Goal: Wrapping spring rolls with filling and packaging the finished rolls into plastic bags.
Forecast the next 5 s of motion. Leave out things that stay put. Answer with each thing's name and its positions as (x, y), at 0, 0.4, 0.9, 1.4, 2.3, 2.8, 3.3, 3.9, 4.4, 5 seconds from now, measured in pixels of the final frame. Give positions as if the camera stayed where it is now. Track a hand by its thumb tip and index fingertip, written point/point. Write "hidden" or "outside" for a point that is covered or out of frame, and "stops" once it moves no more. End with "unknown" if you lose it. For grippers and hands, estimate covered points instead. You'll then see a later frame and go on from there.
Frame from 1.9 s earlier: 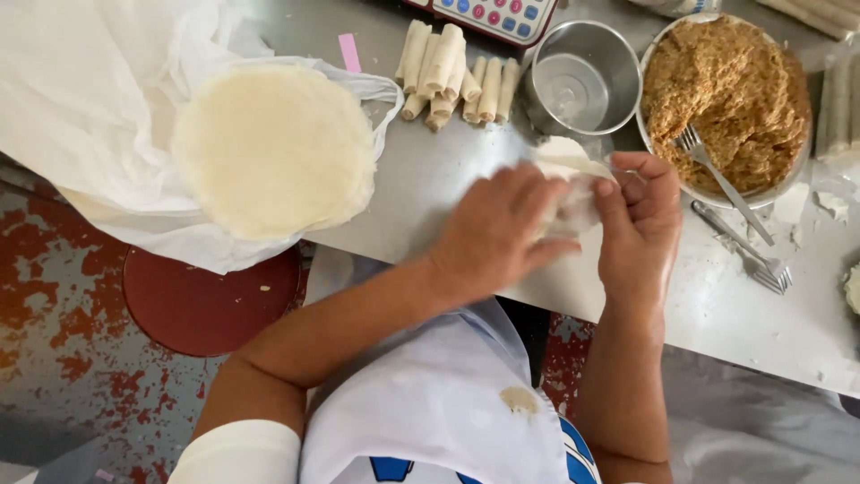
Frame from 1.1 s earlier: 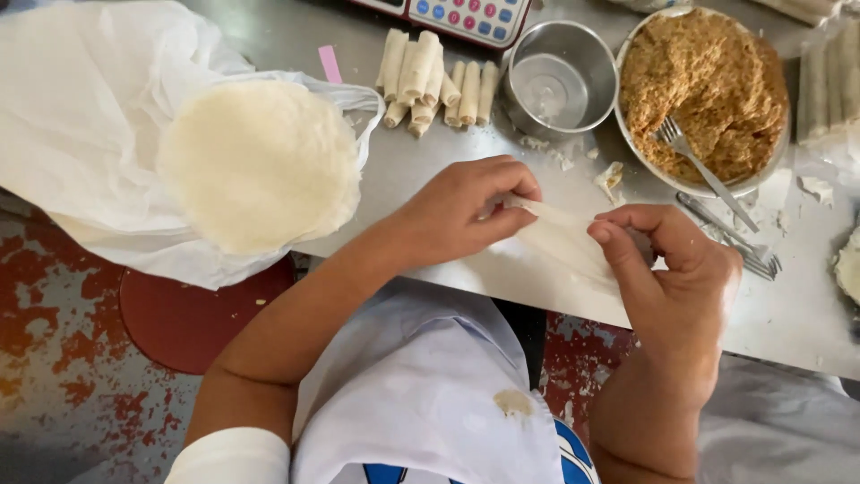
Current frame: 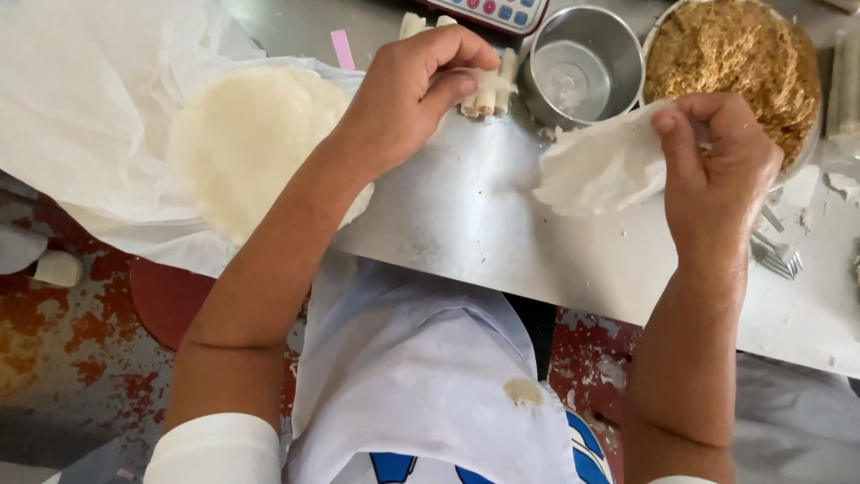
spring roll wrapper, rolled with filling: (605, 164) (583, 164) (569, 134) (501, 214) (492, 213) (507, 215) stops
torn strip of wrapper: (489, 86) (432, 123) (352, 146) stops
metal fork: (771, 218) (771, 218) (771, 218) (771, 218) (771, 218) (762, 158) (766, 141) (752, 170) (555, 259) (549, 253)
left hand: (467, 79)/(492, 67) (454, 77)/(452, 94) (511, 110)/(536, 103) (494, 233)/(508, 205) (499, 270)/(459, 193) (485, 274)/(496, 270) (501, 280)/(502, 261) (493, 279)/(501, 271) (492, 280)/(488, 281) (490, 265)/(493, 277)
right hand: (666, 107)/(668, 117) (620, 114)/(617, 116) (616, 120)/(621, 116) (516, 260)/(525, 203) (494, 193)/(488, 146) (796, 178)/(792, 177) (753, 149)/(753, 150) (771, 181)/(750, 166) (593, 266)/(564, 263) (591, 263)/(565, 251)

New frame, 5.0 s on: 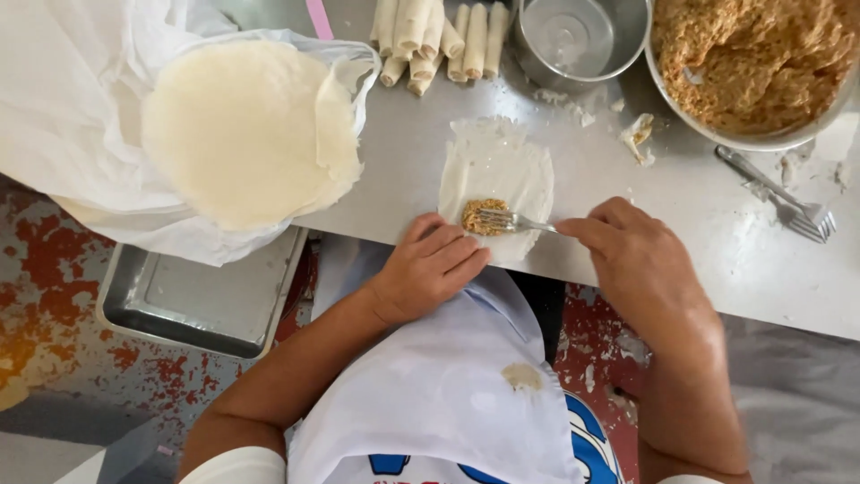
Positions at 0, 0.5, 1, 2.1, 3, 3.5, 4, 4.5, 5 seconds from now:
spring roll wrapper, rolled with filling: (497, 188) (512, 179) (499, 176) (494, 163) (494, 163) (499, 153) (503, 140) (509, 125) (522, 132)
metal fork: (535, 225) (756, 122) (772, 135) stops
left hand: (477, 241)/(481, 253) (481, 152)/(508, 151) (492, 207)/(511, 195) (479, 186)/(483, 176) (482, 166)/(483, 170) (474, 148)/(480, 152) (484, 145)/(491, 134) (480, 116)/(485, 115) (503, 130)/(535, 88)
right hand: (588, 235)/(560, 223) (753, 151)/(738, 117) (512, 216)/(515, 202) (506, 195)/(499, 188) (507, 182)/(507, 169) (516, 155)/(514, 150) (510, 149)/(513, 139) (524, 118)/(524, 115) (518, 131)/(522, 127)

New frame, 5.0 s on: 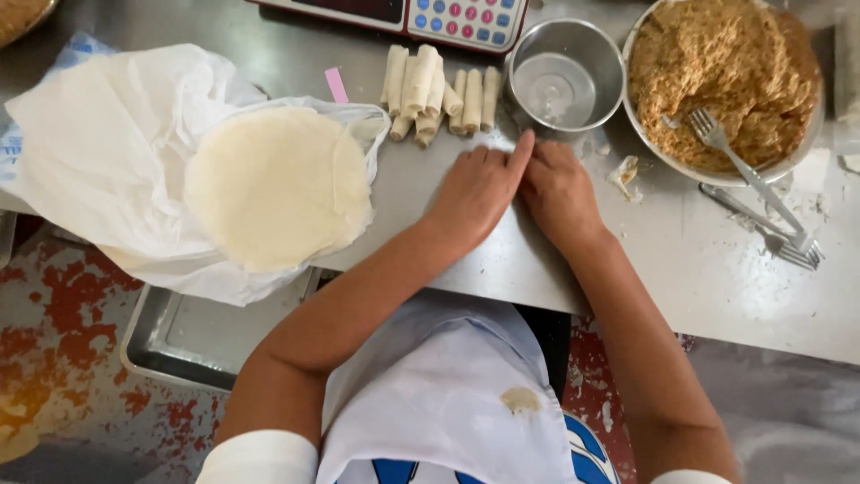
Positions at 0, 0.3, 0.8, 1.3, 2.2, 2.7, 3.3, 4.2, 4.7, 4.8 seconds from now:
spring roll wrapper, rolled with filling: (519, 175) (496, 193) (480, 175) (489, 96) stops
clear plastic bag: hidden hidden hidden hidden hidden (407, 258) (467, 234) (445, 214) (434, 234) (434, 234)
left hand: (501, 174)/(527, 138) (493, 199)/(494, 165) (480, 181)/(481, 149) (212, 217)/(219, 214) unknown
right hand: (515, 174)/(518, 171) (507, 186)/(517, 131) (473, 194)/(482, 135) (474, 155)/(491, 104) (548, 231)/(549, 212) (481, 237)/(487, 230) (548, 215)/(543, 211) (482, 145)/(501, 105) (509, 110)/(513, 69) (511, 126)/(508, 86)

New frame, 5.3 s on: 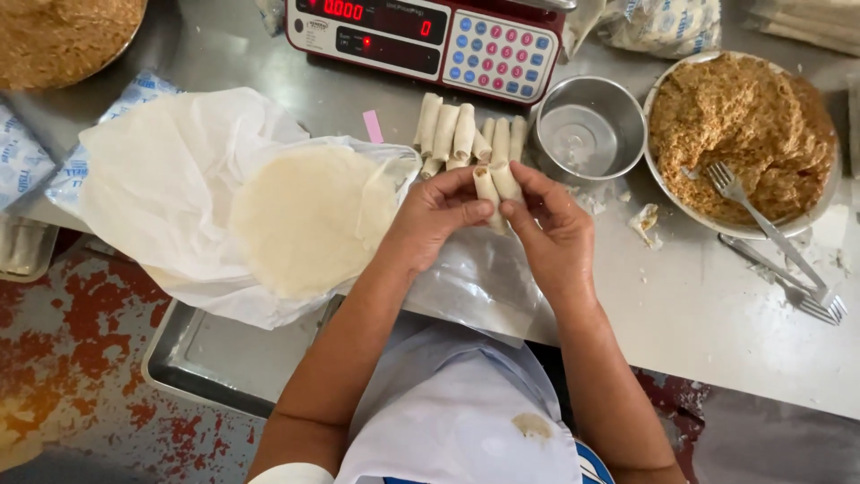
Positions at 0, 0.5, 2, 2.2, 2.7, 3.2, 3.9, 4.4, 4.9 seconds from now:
bunch of spring rolls: (496, 191) (428, 225) (434, 215) (434, 218) (466, 223) (505, 219) (509, 227) (490, 224) (486, 220)
left hand: (494, 208)/(491, 169) (433, 196)/(452, 178) (469, 232)/(453, 173) (464, 232)/(452, 170) (442, 197)/(459, 156) (464, 263)/(453, 196) (462, 243)/(464, 211) (474, 243)/(468, 205) (467, 230)/(459, 204)
right hand: (501, 202)/(521, 162) (431, 245)/(432, 207) (458, 225)/(454, 195) (446, 239)/(451, 197) (470, 241)/(495, 197) (490, 242)/(515, 184) (517, 249)/(535, 188) (496, 240)/(504, 188) (477, 248)/(518, 185)

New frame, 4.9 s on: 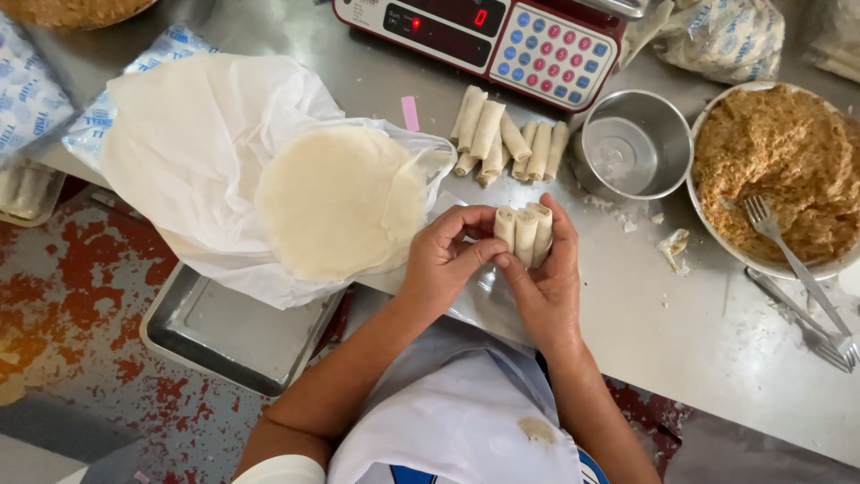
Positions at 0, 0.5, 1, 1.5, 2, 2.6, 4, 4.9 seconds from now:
clear plastic bag: (488, 289) (488, 289) (488, 289) (488, 289) (488, 289) (488, 289) (488, 289) (488, 261)
bunch of spring rolls: (523, 234) (480, 232) (454, 225) (433, 223) (465, 214) (434, 216) (479, 205) (677, 134)
left hand: (503, 242)/(497, 214) (508, 243)/(510, 208) (488, 235)/(482, 195) (458, 220)/(452, 189) (488, 211)/(481, 169) (455, 206)/(448, 173) (493, 191)/(484, 152) (552, 313)/(532, 294)
right hand: (509, 260)/(560, 202) (487, 269)/(510, 215) (480, 242)/(476, 209) (463, 153)/(492, 107) (493, 218)/(495, 179) (480, 182)/(479, 161) (481, 232)/(542, 167) (665, 168)/(695, 104)

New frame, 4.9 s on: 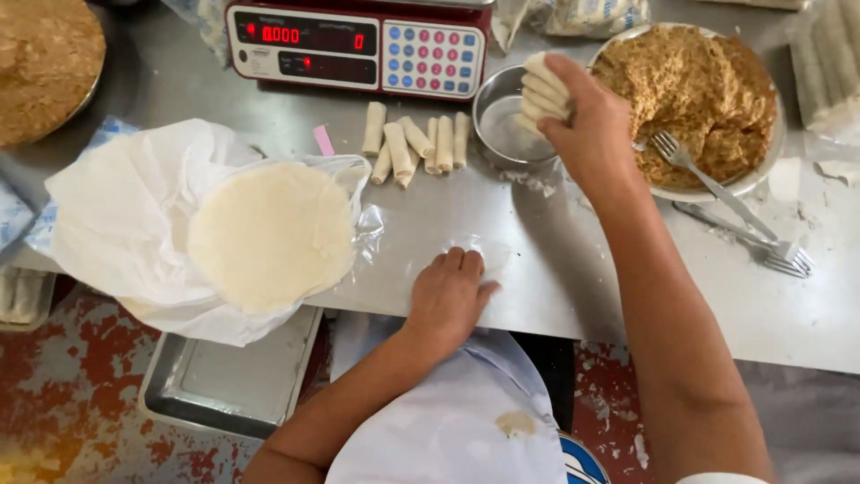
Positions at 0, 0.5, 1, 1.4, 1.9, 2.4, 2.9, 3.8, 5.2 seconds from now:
clear plastic bag: (423, 255) (416, 271) (433, 256) (439, 257) (447, 248) (445, 237) (451, 219) (466, 231) (471, 268)
bunch of spring rolls: (544, 94) (568, 166) (514, 291) (536, 291) (535, 291) (521, 262) (485, 234) (456, 202) (430, 249)
left hand: (495, 289)/(472, 276) (465, 263)/(463, 265) (498, 244)/(489, 251) (515, 260)/(512, 263) (526, 266)/(523, 266) (531, 270)/(527, 267) (530, 267)/(525, 265) (554, 306)/(548, 305) (380, 116)/(364, 118)
right hand: (546, 127)/(548, 64) (568, 203)/(597, 128) (517, 319)/(550, 261) (532, 320)/(557, 263) (532, 320)/(553, 262) (514, 302)/(538, 246) (499, 280)/(517, 239) (443, 240)/(480, 186) (568, 307)/(562, 290)

